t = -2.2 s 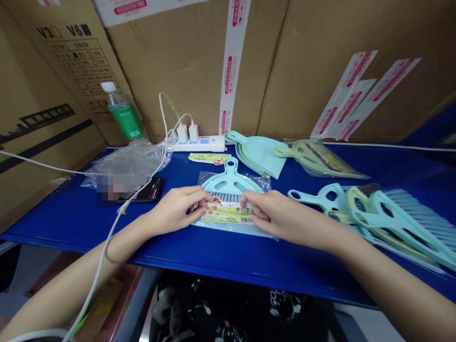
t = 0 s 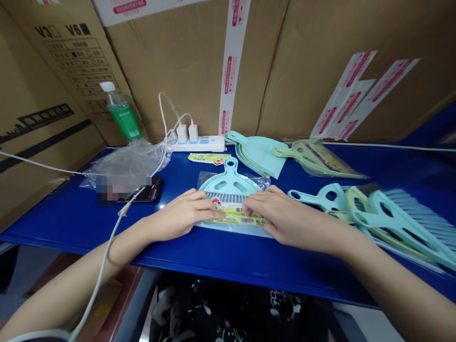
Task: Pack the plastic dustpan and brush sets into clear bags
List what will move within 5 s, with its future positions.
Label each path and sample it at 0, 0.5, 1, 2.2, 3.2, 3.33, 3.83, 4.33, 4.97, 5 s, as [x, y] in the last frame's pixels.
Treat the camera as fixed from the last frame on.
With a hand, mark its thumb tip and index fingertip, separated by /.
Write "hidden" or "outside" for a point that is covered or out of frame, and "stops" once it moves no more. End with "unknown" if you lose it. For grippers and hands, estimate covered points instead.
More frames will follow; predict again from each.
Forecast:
left hand: [198, 211]/[224, 219] [209, 215]/[229, 213] [208, 215]/[230, 213] [208, 215]/[230, 214] [210, 212]/[222, 213] [206, 211]/[218, 213] [192, 203]/[206, 214] [187, 198]/[194, 214] [203, 209]/[210, 212] [203, 210]/[212, 212]
right hand: [273, 221]/[251, 225] [267, 211]/[250, 214] [259, 215]/[256, 219] [271, 210]/[254, 208] [261, 215]/[245, 225] [267, 214]/[249, 226] [281, 208]/[265, 223] [281, 208]/[269, 223] [252, 210]/[244, 220] [251, 212]/[242, 221]

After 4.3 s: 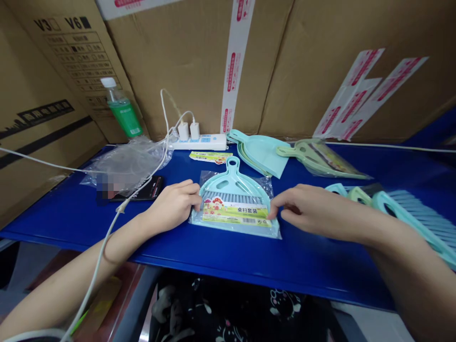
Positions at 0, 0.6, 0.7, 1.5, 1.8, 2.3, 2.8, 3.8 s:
bagged blue dustpan and brush set: [234, 200] [234, 199] [234, 199] [234, 200] [234, 201] [235, 199] [234, 198] [234, 188]
left hand: [188, 197]/[195, 213] [204, 208]/[212, 211] [205, 209]/[214, 211] [199, 205]/[210, 212] [193, 200]/[198, 213] [189, 199]/[194, 211] [193, 201]/[197, 212] [196, 214]/[208, 223]
right hand: [284, 208]/[271, 223] [255, 210]/[246, 220] [254, 211]/[243, 220] [264, 213]/[249, 225] [276, 212]/[261, 226] [283, 207]/[273, 222] [266, 202]/[282, 212] [250, 175]/[247, 174]

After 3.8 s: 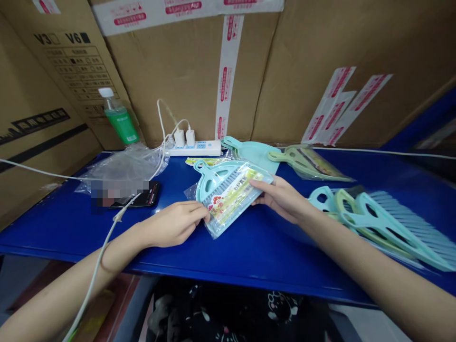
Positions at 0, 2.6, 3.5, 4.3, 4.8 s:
bagged blue dustpan and brush set: [229, 193] hidden [309, 155] [316, 157] [316, 157]
left hand: [193, 219]/[205, 228] [197, 218]/[210, 220] [198, 213]/[209, 216] [236, 199]/[245, 194] [249, 176]/[258, 170]

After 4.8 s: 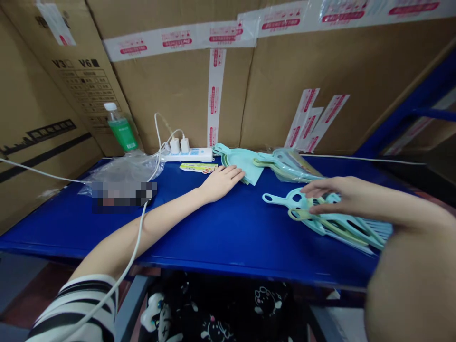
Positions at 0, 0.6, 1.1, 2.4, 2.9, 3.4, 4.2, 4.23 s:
light blue dustpan: [246, 162] [247, 163] [221, 182] [220, 218] [225, 216] stops
light blue hand brush: [356, 222] [350, 209] [301, 189] [208, 216] [212, 216] [210, 212] stops
left hand: [233, 179]/[242, 173] [241, 176]/[239, 178] [219, 206]/[226, 203] [192, 189]/[190, 194] [194, 190]/[192, 200] [201, 202]/[191, 213] [199, 208]/[199, 212] [199, 209]/[199, 212]
right hand: [304, 207]/[299, 198] [315, 204]/[306, 201] [250, 193]/[242, 188] [200, 209]/[196, 192] [204, 212]/[193, 195] [200, 221]/[192, 198] [199, 226]/[188, 197] [199, 226]/[188, 198]

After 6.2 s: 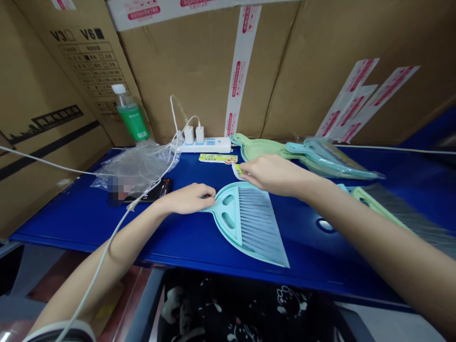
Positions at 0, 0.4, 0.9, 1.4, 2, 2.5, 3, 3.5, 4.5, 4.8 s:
light blue dustpan: [247, 220] [249, 220] [249, 220] [248, 221] [249, 220] [249, 220] [254, 220] stops
yellow printed label card: [240, 172] [265, 197] [264, 216] [266, 219] [264, 217] [266, 219] [271, 219] stops
left hand: [216, 201]/[206, 207] [220, 201]/[207, 208] [221, 201]/[208, 208] [221, 202]/[207, 208] [222, 201]/[208, 208] [221, 201]/[208, 208] [226, 201]/[212, 209] [190, 171]/[193, 170] [169, 177]/[166, 173] [168, 177]/[166, 178]
right hand: [242, 174]/[246, 179] [254, 214]/[275, 222] [260, 239]/[250, 196] [259, 241]/[245, 197] [262, 218]/[249, 188] [263, 219]/[247, 186] [257, 183]/[252, 186] [259, 181]/[256, 190] stops

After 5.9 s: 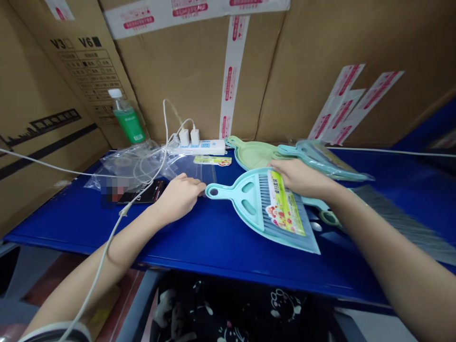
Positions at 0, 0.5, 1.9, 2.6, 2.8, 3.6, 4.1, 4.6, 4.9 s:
light blue dustpan: [271, 207] [277, 199] [278, 206] [273, 209] [273, 210] [277, 210] [268, 219] [256, 215] [256, 215]
light blue hand brush: [261, 202] [268, 194] [268, 202] [262, 206] [262, 205] [266, 205] [256, 214] [246, 209] [247, 209]
yellow printed label card: [284, 204] [289, 198] [288, 204] [281, 207] [281, 207] [284, 206] [274, 215] [262, 210] [263, 210]
clear plastic bag: [182, 174] [202, 200] [198, 202] [199, 205] [201, 203] [204, 209] [209, 203] [214, 214] [210, 212]
left hand: [192, 193]/[197, 200] [207, 235]/[209, 237] [209, 208]/[211, 213] [208, 223]/[211, 230] [212, 220]/[211, 229] [216, 222]/[225, 239] [219, 219]/[228, 237] [211, 196]/[220, 198] [175, 188]/[179, 188]
right hand: [277, 175]/[276, 179] [288, 171]/[287, 175] [287, 177]/[283, 182] [281, 180]/[279, 184] [281, 181]/[279, 184] [282, 176]/[284, 181] [271, 182]/[273, 188] [264, 182]/[265, 189] [264, 180]/[267, 189]

